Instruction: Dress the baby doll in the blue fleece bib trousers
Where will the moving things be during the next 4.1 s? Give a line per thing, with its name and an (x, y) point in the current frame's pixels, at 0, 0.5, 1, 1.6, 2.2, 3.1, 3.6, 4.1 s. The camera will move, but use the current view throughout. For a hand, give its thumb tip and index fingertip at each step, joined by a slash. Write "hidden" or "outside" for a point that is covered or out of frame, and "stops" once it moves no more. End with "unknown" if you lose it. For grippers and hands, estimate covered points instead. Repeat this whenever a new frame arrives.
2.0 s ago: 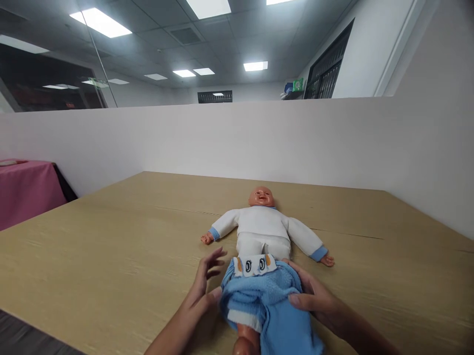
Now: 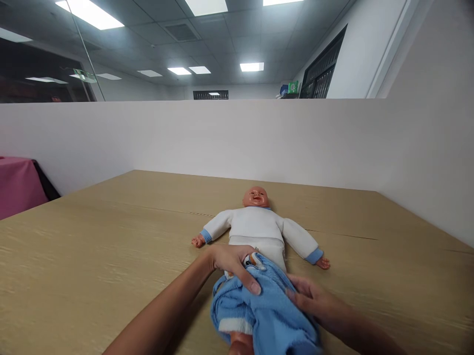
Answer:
blue fleece bib trousers: (265, 306) (267, 310) (272, 312) (267, 305) (268, 303) (276, 345) outside (279, 340)
left hand: (247, 306)/(261, 290) (239, 324)/(270, 303) (249, 332)/(265, 318) (234, 329)/(257, 309) (260, 308)/(272, 296) outside/(287, 310) outside/(288, 314) outside/(291, 304)
right hand: (287, 293)/(267, 290) (291, 308)/(268, 301) (292, 300)/(269, 289) (296, 293)/(271, 284) (298, 312)/(273, 284) unknown

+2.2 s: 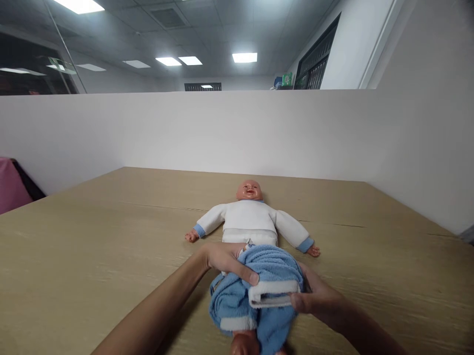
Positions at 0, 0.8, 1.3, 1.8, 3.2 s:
blue fleece bib trousers: (259, 291) (267, 330) (282, 350) (270, 324) (256, 294)
left hand: (251, 297)/(264, 285) (267, 350)/(279, 297) outside/(279, 301) (269, 339)/(280, 291) (220, 258)/(221, 266)

